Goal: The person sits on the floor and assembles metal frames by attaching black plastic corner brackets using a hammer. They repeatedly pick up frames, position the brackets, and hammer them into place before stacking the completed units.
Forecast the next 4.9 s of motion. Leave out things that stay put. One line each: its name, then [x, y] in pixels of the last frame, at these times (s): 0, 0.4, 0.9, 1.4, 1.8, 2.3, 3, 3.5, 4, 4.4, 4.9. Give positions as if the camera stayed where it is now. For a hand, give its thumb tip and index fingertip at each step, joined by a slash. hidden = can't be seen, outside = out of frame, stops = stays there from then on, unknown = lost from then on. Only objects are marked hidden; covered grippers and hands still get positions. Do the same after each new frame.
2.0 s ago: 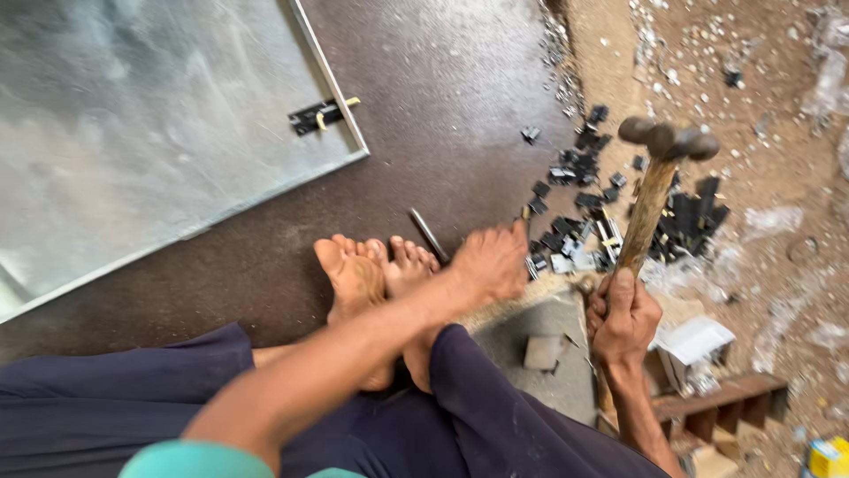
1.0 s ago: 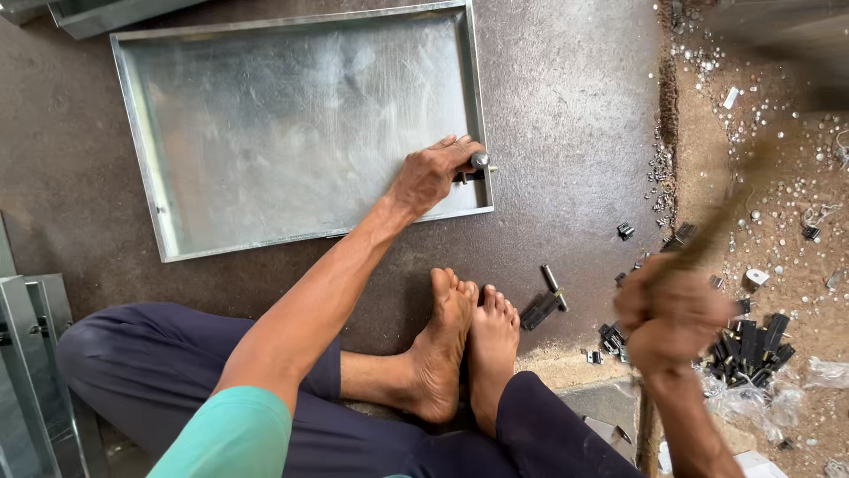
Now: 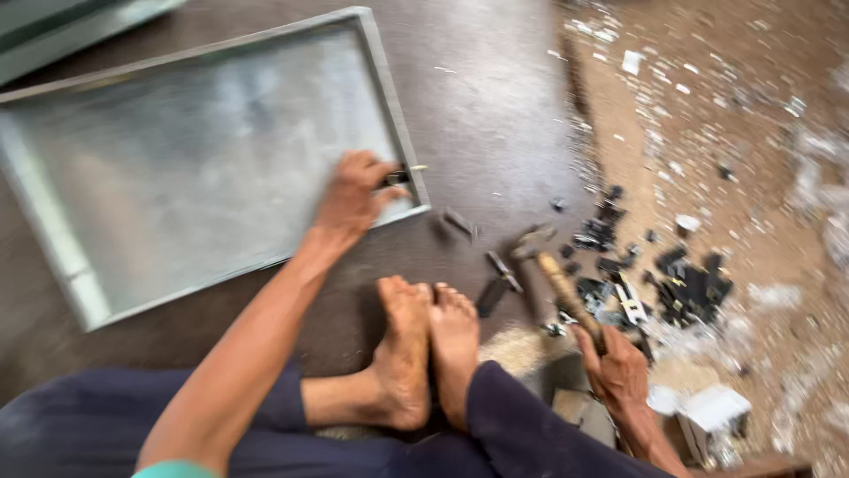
shallow galvanized metal tray: [212, 166] [212, 166] [212, 166] [248, 139] [271, 174] [257, 175] stops
wooden-handled ball-peen hammer: [560, 285] [597, 285] [597, 285] [597, 285] [563, 292] [478, 237] [471, 225] [501, 212] [632, 213] [667, 210] [555, 242]
thick cylindrical steel punch: [459, 223] [531, 245] stops
black slide latch with brass bolt: [395, 177] [395, 177] [395, 177] [440, 92] [416, 169] [416, 169] [416, 169] [416, 169] [416, 169] [416, 169] hidden
left hand: [414, 195]/[403, 174] [455, 230]/[427, 174] [429, 239]/[402, 185] [410, 168]/[386, 160] [395, 222]/[386, 213] [397, 225]/[387, 220] [397, 224]/[390, 217] [395, 164]/[387, 164] [395, 156]/[387, 154] [398, 155]/[390, 153] [426, 156]/[393, 135]
right hand: [584, 337]/[597, 342] [626, 158]/[629, 155] [594, 193]/[594, 195] [423, 185]/[429, 160] [573, 322]/[596, 308] [502, 290]/[503, 296] [488, 279]/[492, 299] [505, 277]/[502, 289] [538, 275]/[522, 278] [528, 264]/[518, 268] [565, 289]/[567, 300]

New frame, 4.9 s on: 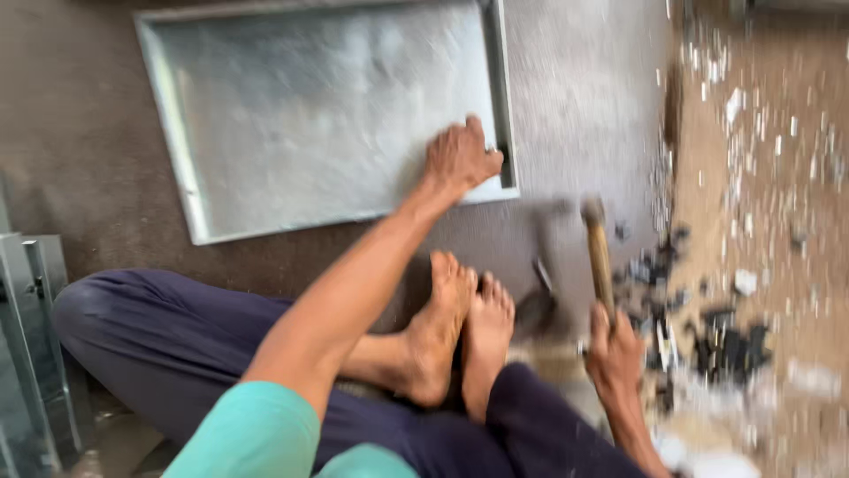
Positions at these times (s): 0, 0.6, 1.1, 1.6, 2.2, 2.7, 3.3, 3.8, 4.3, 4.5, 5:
shallow galvanized metal tray: [329, 117] outside [357, 159] [347, 138] stops
wooden-handled ball-peen hammer: [600, 266] [616, 290] [616, 290] [616, 290] [616, 290] [616, 290] [616, 290] [616, 290] [590, 280] [608, 279] [522, 148]
black slide latch with brass bolt: hidden hidden [260, 120] [224, 70] stops
black slide latch with brass bolt: hidden hidden hidden hidden [490, 110] [473, 135] [491, 92] [496, 90] [501, 89] [501, 96] [490, 101]
left hand: [495, 150]/[466, 122] outside [309, 261]/[341, 280] [450, 261]/[432, 249] [463, 136]/[452, 113] [440, 147]/[456, 127] [466, 113]/[469, 95] [472, 107]/[472, 94] [488, 118]/[475, 108] [485, 120]/[477, 103] [466, 106]/[467, 108]
right hand: [599, 314]/[596, 326] [503, 202]/[531, 156] [564, 287]/[567, 267] [710, 349]/[727, 341] [659, 162]/[665, 157] [662, 187]/[656, 179] [524, 92]/[527, 71] [500, 106]/[510, 104] [584, 301]/[615, 294] [606, 301]/[613, 302] [547, 196]/[544, 221]

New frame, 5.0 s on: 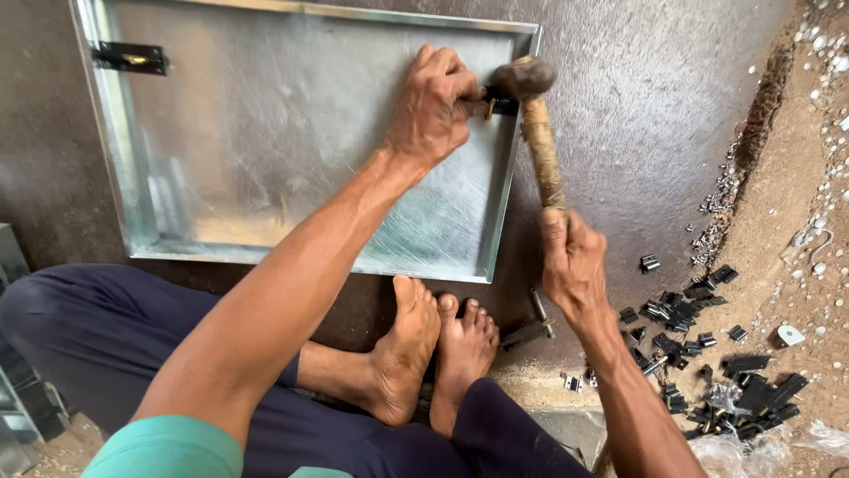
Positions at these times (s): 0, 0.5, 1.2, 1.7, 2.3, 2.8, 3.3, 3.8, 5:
wooden-handled ball-peen hammer: [541, 153] [690, 169] [602, 264] [644, 208] [716, 297] [671, 282] [627, 256] [625, 225] [643, 376]
thick cylindrical steel punch: hidden hidden hidden hidden hidden [555, 132] [540, 58] [544, 82] [650, 233]
thin steel rod punch: [541, 312] [541, 312] [536, 54] [524, 53] [677, 246] stops
black slide latch with brass bolt: [496, 102] [524, 103] stops
left hand: [473, 101]/[474, 104] [502, 114]/[494, 76] [539, 69]/[537, 59] [527, 69]/[534, 61] [605, 340]/[622, 344] [575, 168]/[585, 146] [535, 70]/[549, 42] [533, 79]/[544, 61] [460, 168]/[444, 159]
right hand: [562, 221]/[559, 246] [666, 256]/[640, 279] [604, 324]/[584, 348] [629, 238]/[612, 250] [715, 360]/[687, 379] [657, 349]/[632, 365] [621, 322]/[599, 344] [597, 236]/[584, 270] [740, 208]/[750, 205]

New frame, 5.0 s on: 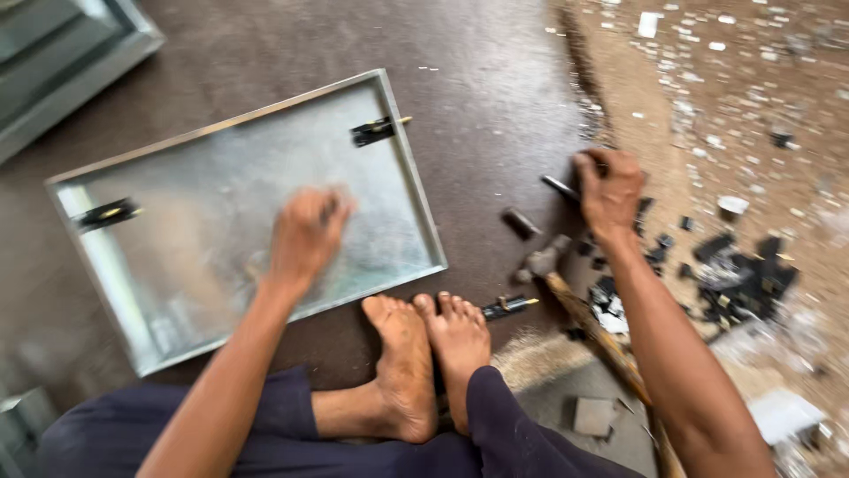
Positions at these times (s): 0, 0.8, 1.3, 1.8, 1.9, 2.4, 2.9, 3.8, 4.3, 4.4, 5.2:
shallow galvanized metal tray: [252, 219] [174, 164] [232, 228] [232, 228] [232, 228] [232, 228] [232, 228] [232, 228] [232, 228] [221, 236] [167, 269]
wooden-handled ball-peen hammer: [584, 319] [562, 315] [549, 313] [494, 208] [442, 196] [444, 185] [442, 187] [464, 238] [437, 240] [466, 256] hidden
black slide latch with brass bolt: [106, 214] [18, 206] [100, 239] [100, 239] [100, 239] [100, 239] [100, 239] [100, 239] [100, 239] [100, 239] [49, 230]
black slide latch with brass bolt: [374, 131] [316, 95] [327, 139] [327, 139] [327, 139] [327, 139] [327, 139] [327, 139] [327, 139] [327, 139] [286, 174]
left hand: [352, 207]/[338, 205] [180, 193]/[159, 204] [330, 304]/[314, 309] [339, 122]/[316, 132] [361, 119]/[335, 110] [366, 144]/[343, 119] [367, 153]/[344, 111] [377, 141]/[332, 75] [371, 147]/[327, 84] [357, 132]/[332, 91] [221, 319]/[242, 294]
right hand: [586, 152]/[595, 147] [363, 135]/[371, 128] [540, 328]/[573, 305] [492, 267]/[500, 258] [460, 252]/[461, 257] [448, 241]/[459, 268] [435, 244]/[447, 264] [519, 217]/[494, 222] [460, 270]/[471, 284] [477, 302]/[480, 302] [349, 264]/[348, 242]

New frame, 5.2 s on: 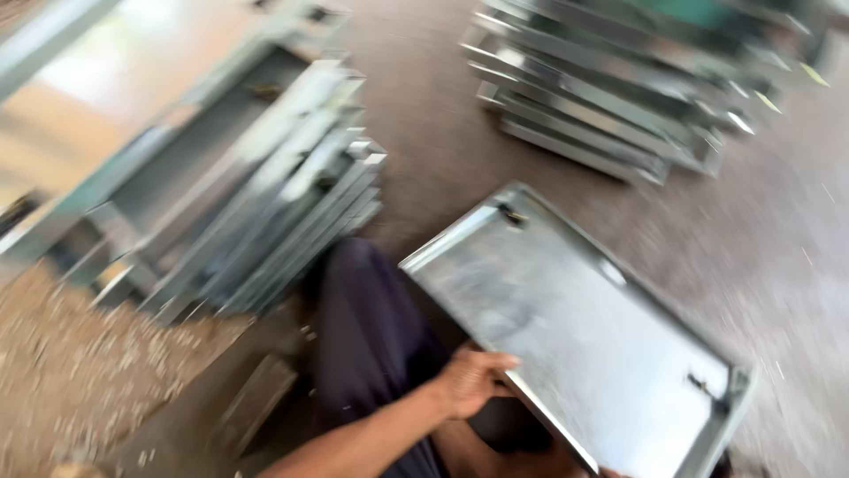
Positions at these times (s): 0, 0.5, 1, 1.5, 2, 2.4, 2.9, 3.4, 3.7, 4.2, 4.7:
shallow galvanized metal tray: [584, 339] [386, 119] [199, 139] hidden hidden hidden hidden hidden hidden hidden hidden
shallow galvanized metal tray: hidden hidden hidden outside outside outside [549, 353] [559, 298] [520, 286] stops
black slide latch with brass bolt: [703, 388] [449, 97] [264, 93] hidden hidden hidden hidden hidden hidden hidden hidden
black slide latch with brass bolt: hidden hidden hidden hidden hidden hidden hidden hidden outside [603, 389] [574, 394]
left hand: [516, 365]/[523, 357] [258, 150]/[245, 139] [235, 189]/[209, 149] outside outside outside [502, 405]/[506, 410] [620, 476]/[627, 451] outside [585, 409]/[606, 380] [564, 396]/[584, 384]
right hand: [574, 422]/[583, 406] [516, 417]/[523, 402] [548, 403]/[552, 386] outside outside outside outside outside outside outside outside

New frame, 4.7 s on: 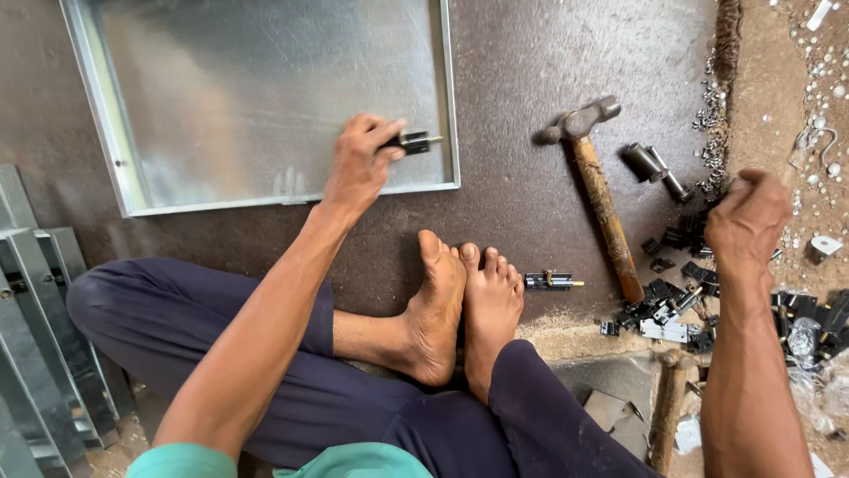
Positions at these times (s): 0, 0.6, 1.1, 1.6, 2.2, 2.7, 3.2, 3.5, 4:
wooden-handled ball-peen hammer: [601, 202] [601, 202] [601, 202] [601, 202] [601, 202] [550, 187] [523, 163] [632, 301] [592, 317]
black slide latch with brass bolt: [411, 142] [431, 132] [430, 129] [437, 123] [469, 116] [467, 130] [460, 128] [484, 116] [484, 116]
left hand: [405, 153]/[408, 124] [427, 134]/[431, 131] [435, 150]/[436, 130] [438, 144]/[440, 130] [472, 123]/[457, 119] [468, 138]/[459, 131] [459, 137]/[450, 136] [585, 163]/[613, 162] [717, 187]/[743, 184]
right hand: [749, 187]/[739, 183] [479, 150]/[476, 138] [481, 140]/[471, 124] [461, 145]/[476, 150] [578, 212]/[616, 188] [553, 250]/[551, 270] [535, 227]/[541, 256] [614, 357]/[600, 380] [587, 366]/[582, 384]

